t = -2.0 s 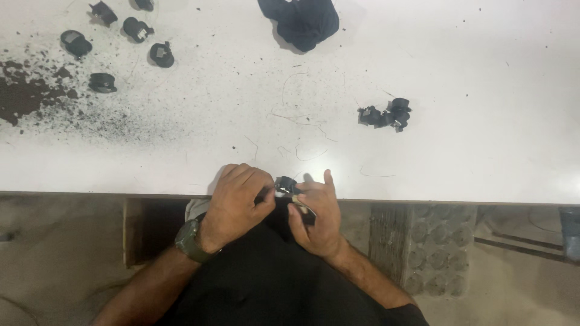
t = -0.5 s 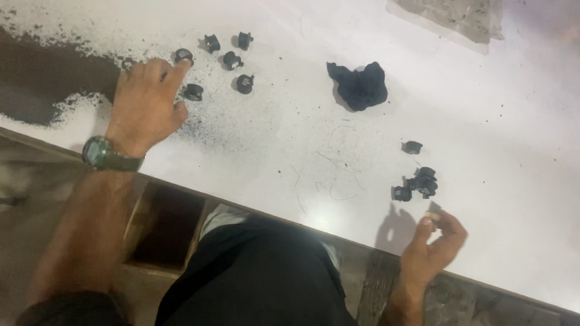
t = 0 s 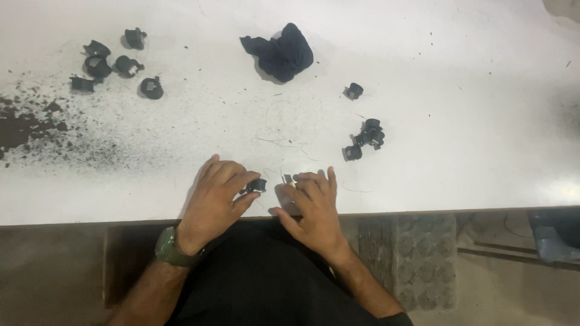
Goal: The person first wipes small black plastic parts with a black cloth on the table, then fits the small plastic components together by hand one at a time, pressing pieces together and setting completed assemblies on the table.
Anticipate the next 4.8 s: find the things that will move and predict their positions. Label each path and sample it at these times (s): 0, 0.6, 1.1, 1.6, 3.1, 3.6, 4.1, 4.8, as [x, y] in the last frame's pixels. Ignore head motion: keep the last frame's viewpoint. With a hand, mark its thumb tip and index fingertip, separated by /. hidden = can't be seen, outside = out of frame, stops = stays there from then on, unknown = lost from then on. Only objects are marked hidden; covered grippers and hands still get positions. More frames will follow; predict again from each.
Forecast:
small cutter with taped handle: [289, 180] [280, 184] [285, 207] [281, 214] hidden hidden hidden [277, 179]
small black plastic part: [256, 186] [266, 192] [263, 191] [264, 190] [263, 193] [263, 191] [268, 189] [265, 193]
left hand: [254, 194]/[254, 173] [249, 212]/[249, 206] [265, 212]/[258, 201] [257, 204]/[253, 197] [254, 202]/[255, 198] [255, 203]/[257, 196] [254, 198]/[249, 179] [252, 201]/[250, 199]
right hand: [279, 210]/[284, 189] [268, 205]/[277, 190] [282, 210]/[287, 198] [272, 210]/[277, 202] [270, 212]/[270, 211] [269, 207]/[267, 206] [280, 200]/[279, 192] [264, 207]/[271, 188]

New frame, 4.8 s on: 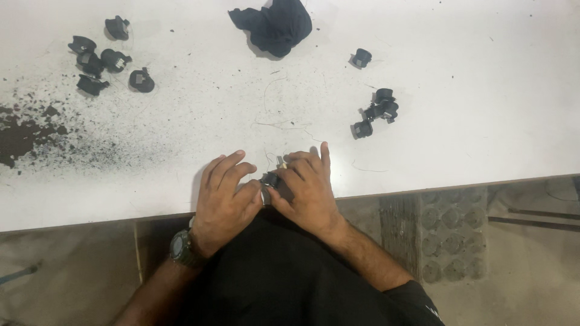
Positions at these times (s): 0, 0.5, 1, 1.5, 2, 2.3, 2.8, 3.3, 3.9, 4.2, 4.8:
small cutter with taped handle: [282, 163] [281, 167] [288, 163] [298, 208] [302, 208] [384, 136] [301, 159] [297, 169] [298, 186] [295, 201] [294, 205]
small black plastic part: [269, 179] [268, 183] [275, 185] [282, 185] [287, 182] [356, 55] stops
small black plastic part: [141, 81] [141, 81] [141, 81] [141, 81] [141, 81] [141, 81] [270, 166] [284, 182] [278, 179] stops
left hand: [257, 188]/[255, 186] [253, 192]/[252, 191] [261, 193]/[255, 190] [268, 196]/[263, 195] [269, 195]/[266, 193] [175, 107]/[151, 85] [273, 171]/[264, 154] [269, 192]/[275, 169] [272, 195]/[270, 188] stops
right hand: [271, 192]/[276, 173] [269, 196]/[276, 177] [280, 196]/[280, 175] [290, 203]/[289, 195] [297, 197]/[292, 192] [374, 144]/[378, 138] [290, 191]/[294, 169] [284, 193]/[292, 175] [295, 196]/[293, 188] [288, 198]/[288, 189] [286, 199]/[287, 192]

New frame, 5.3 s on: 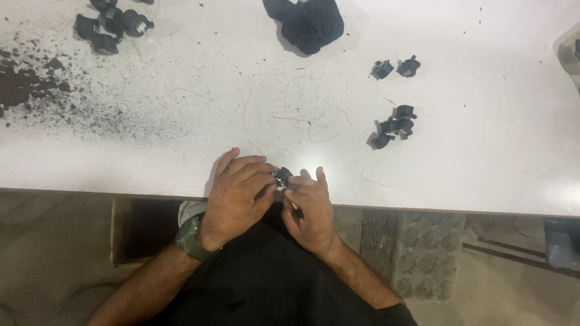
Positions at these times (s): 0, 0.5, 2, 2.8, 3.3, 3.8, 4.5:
small cutter with taped handle: hidden hidden [298, 163] [296, 206] [374, 161] [343, 164] [317, 166]
small black plastic part: [283, 177] [279, 171] [287, 179] [285, 182] [379, 140] stops
small black plastic part: [105, 43] [105, 43] [105, 43] [105, 43] [105, 43] [136, 64] [303, 181]
left hand: [273, 186]/[275, 180] [265, 181]/[264, 172] [271, 184]/[268, 180] [277, 189]/[272, 186] [265, 163]/[260, 153] [162, 66]/[144, 51] [288, 195]/[305, 170]
right hand: [287, 197]/[288, 193] [299, 187]/[294, 180] [287, 191]/[290, 171] [288, 199]/[294, 190] [362, 165]/[375, 158] [339, 171]/[346, 161] [298, 195]/[308, 172]

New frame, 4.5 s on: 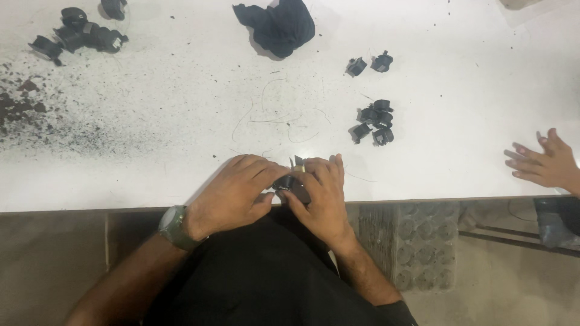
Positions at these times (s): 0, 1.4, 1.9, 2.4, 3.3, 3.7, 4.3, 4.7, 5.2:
small cutter with taped handle: [299, 166] [421, 84] [358, 137] [276, 149] [276, 191] [278, 195] [275, 206] stops
small black plastic part: [284, 182] [228, 178] [251, 166] [260, 163] [263, 176] stops
left hand: [272, 197]/[287, 170] [217, 191]/[222, 169] [239, 179]/[245, 161] [247, 175]/[257, 162] [255, 190]/[255, 180] [254, 192]/[254, 181] [251, 189]/[250, 182] [251, 193]/[251, 184] [253, 188]/[251, 183]
right hand: [283, 196]/[290, 173] [410, 103]/[421, 84] [361, 156]/[352, 143] [260, 177]/[267, 156] [274, 200]/[278, 186] [274, 197]/[278, 183] [267, 200]/[272, 193] stops

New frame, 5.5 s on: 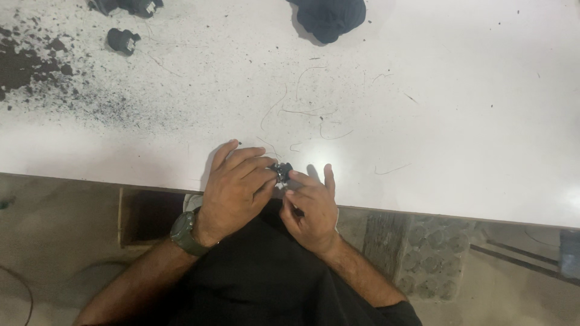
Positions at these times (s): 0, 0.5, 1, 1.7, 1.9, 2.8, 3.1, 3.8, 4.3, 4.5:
small cutter with taped handle: [298, 189] [301, 171] [305, 152] [299, 162] [299, 161] [300, 161] [298, 209] [300, 213] [325, 199] [385, 156]
small black plastic part: [283, 172] [284, 171] [287, 164] [281, 176] [282, 176] [282, 178] [289, 181] [291, 181] [313, 168] [467, 81]
left hand: [273, 181]/[273, 175] [271, 183]/[273, 176] [273, 176]/[276, 160] [254, 190]/[252, 182] [267, 193]/[271, 168] [269, 186]/[265, 181] [275, 188]/[269, 184] [275, 188]/[271, 186] [290, 167]/[284, 149] [312, 128]/[308, 76]
right hand: [287, 195]/[289, 195] [288, 189]/[287, 190] [288, 185]/[297, 163] [280, 188]/[292, 171] [280, 186]/[293, 170] [286, 191]/[292, 172] [290, 201]/[296, 195] [292, 201]/[293, 198] [319, 187]/[322, 183] [382, 159]/[390, 151]

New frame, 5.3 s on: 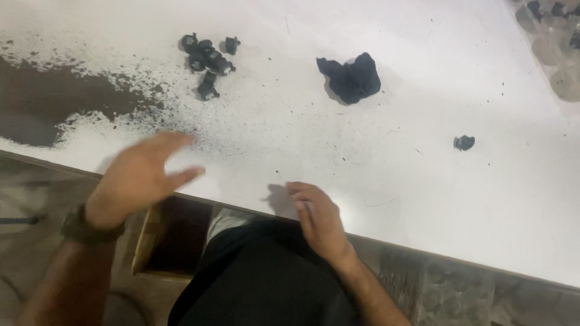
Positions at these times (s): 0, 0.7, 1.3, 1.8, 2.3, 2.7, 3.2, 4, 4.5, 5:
small cutter with taped handle: [378, 192] [363, 188] [365, 189] [346, 187] [331, 194] [330, 194] [318, 233] [316, 233] hidden hidden
small black plastic part: [208, 89] hidden hidden [307, 197] [312, 206] stops
bunch of black plastic parts: [208, 54] [284, 95] [302, 122] stops
left hand: [201, 176]/[194, 146] [313, 127]/[308, 104] [278, 163]/[286, 153] [311, 207]/[320, 191] [300, 211]/[305, 199] [303, 213]/[302, 205] [300, 214]/[300, 206] [302, 215]/[300, 209] [298, 214]/[300, 208] [299, 213]/[300, 202]
right hand: [300, 202]/[299, 193] [363, 192]/[367, 183] [361, 196]/[373, 187] [346, 203]/[343, 195] [305, 213]/[322, 199] [305, 218]/[320, 202] [311, 227]/[318, 221] [310, 226]/[314, 220] [309, 228]/[312, 226] [311, 223]/[310, 217]

